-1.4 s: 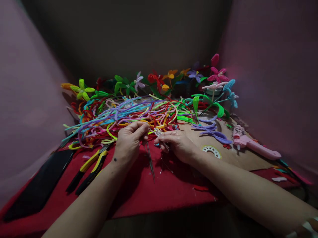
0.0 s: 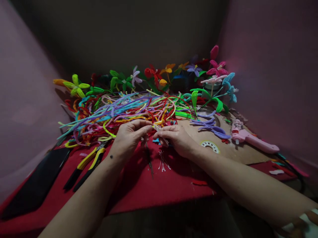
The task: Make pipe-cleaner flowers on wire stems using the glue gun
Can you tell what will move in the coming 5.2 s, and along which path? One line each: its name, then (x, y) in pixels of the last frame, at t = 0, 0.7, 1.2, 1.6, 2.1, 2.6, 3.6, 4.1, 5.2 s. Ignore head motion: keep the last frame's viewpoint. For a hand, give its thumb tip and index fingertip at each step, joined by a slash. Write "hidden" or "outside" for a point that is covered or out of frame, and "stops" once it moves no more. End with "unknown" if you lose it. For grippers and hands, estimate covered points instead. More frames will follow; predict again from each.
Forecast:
large bundle of white flower stamens: (158, 130) (157, 130) (158, 130) (158, 130) (161, 127) (159, 129) (167, 131) (161, 133) hidden
left hand: (153, 128)/(153, 127) (151, 127)/(151, 131) (144, 122)/(143, 128) (139, 119)/(139, 125) (162, 145)/(158, 151) (150, 125)/(150, 125) (159, 138)/(155, 146) (166, 132)/(166, 137) (77, 134)/(70, 137)
right hand: (158, 135)/(155, 140) (158, 136)/(154, 140) (157, 134)/(154, 139) (158, 136)/(155, 140) (162, 132)/(162, 135) (160, 135)/(158, 139) (162, 124)/(161, 129) (160, 127)/(158, 125) (155, 138)/(151, 139)

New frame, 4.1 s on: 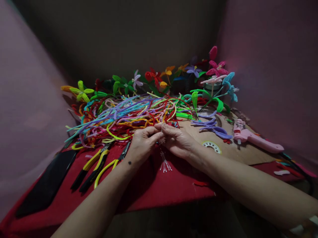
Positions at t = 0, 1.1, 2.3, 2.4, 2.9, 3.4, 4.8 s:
small bunch of white flower stamens: (165, 163) (165, 163) (165, 163) (165, 163) (169, 161) (172, 160) (166, 148)
left hand: (165, 133)/(166, 138) (82, 137)/(76, 140) (153, 157)/(149, 164) (162, 157)/(156, 166) (171, 157)/(166, 164) (165, 163)/(166, 171) (162, 129)/(164, 127)
right hand: (160, 128)/(158, 126) (156, 139)/(152, 140) (169, 153)/(166, 156) (168, 151)/(163, 152) (175, 144)/(166, 145) (178, 140)/(170, 140) (164, 141)/(166, 147)

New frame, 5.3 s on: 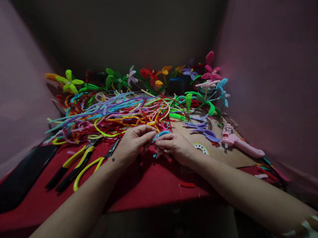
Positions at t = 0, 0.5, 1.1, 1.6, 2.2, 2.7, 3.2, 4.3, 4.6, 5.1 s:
small bunch of white flower stamens: (157, 147) (155, 142) (157, 147) (156, 148) (158, 151) (158, 154) hidden hidden hidden (159, 150)
left hand: (157, 133)/(159, 134) (156, 137)/(157, 134) (159, 156)/(158, 153) (160, 162)/(159, 162) (160, 160)/(158, 167) (161, 163)/(157, 169) (162, 161)/(159, 168) (161, 163)/(163, 168) (162, 163)/(164, 168) (161, 155)/(163, 161)
right hand: (156, 144)/(156, 148) (155, 147)/(154, 150) (154, 154)/(155, 151) (158, 155)/(154, 151) (160, 154)/(151, 149) (157, 156)/(149, 154) (159, 152)/(153, 153) (158, 153)/(152, 150) (159, 154)/(152, 149) (163, 149)/(157, 145)

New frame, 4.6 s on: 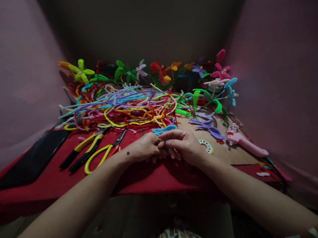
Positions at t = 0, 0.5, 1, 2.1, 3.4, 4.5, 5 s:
small bunch of white flower stamens: hidden (166, 140) (166, 139) (166, 140) (161, 124) (171, 110) (169, 112)
left hand: (168, 153)/(170, 158) (168, 146)/(170, 151) (166, 137)/(164, 143) (166, 134)/(164, 137) (174, 117)/(171, 117) (193, 109)/(187, 111) (184, 109)/(186, 112)
right hand: (167, 144)/(160, 139) (170, 140)/(165, 136) (164, 142)/(161, 144) (167, 140)/(164, 142) (170, 128)/(165, 130) (178, 115)/(172, 117) (175, 117)/(169, 118)

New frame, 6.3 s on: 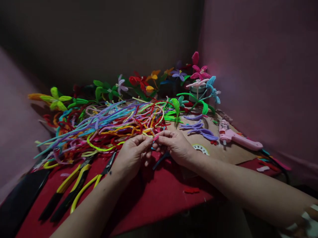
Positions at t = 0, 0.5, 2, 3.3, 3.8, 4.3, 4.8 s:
small bunch of white flower stamens: (153, 138) (151, 139) (154, 145) (157, 151) (157, 150) (152, 146) (151, 146)
left hand: (155, 139)/(155, 146) (155, 139)/(151, 146) (153, 143)/(154, 143) (150, 150)/(157, 146) (147, 151)/(158, 146) (153, 146)/(154, 145) (154, 148)/(155, 144)
right hand: (155, 138)/(155, 141) (153, 139)/(154, 144) (155, 146)/(156, 148) (158, 148)/(156, 148) (155, 147)/(156, 147) (153, 148)/(152, 148) (153, 149)/(154, 152)

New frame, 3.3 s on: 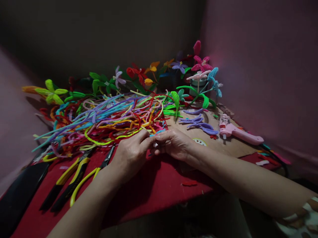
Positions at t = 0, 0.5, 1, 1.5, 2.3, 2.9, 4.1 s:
small bunch of white flower stamens: (155, 145) (156, 143) (150, 139) (149, 140) (151, 137) (147, 141) (147, 152)
short pink pipe-cleaner piece: hidden hidden (154, 135) (153, 136) (150, 139) (148, 141) hidden
left hand: (149, 144)/(156, 140) (145, 144)/(156, 140) (151, 139)/(152, 138) (152, 142)/(153, 137) (150, 139)/(151, 140) (145, 136)/(147, 135) (142, 152)/(146, 156)
right hand: (156, 142)/(154, 142) (153, 140)/(154, 141) (151, 142)/(150, 142) (150, 143)/(152, 145) (154, 143)/(150, 148) (152, 145)/(153, 150) (150, 155)/(148, 157)

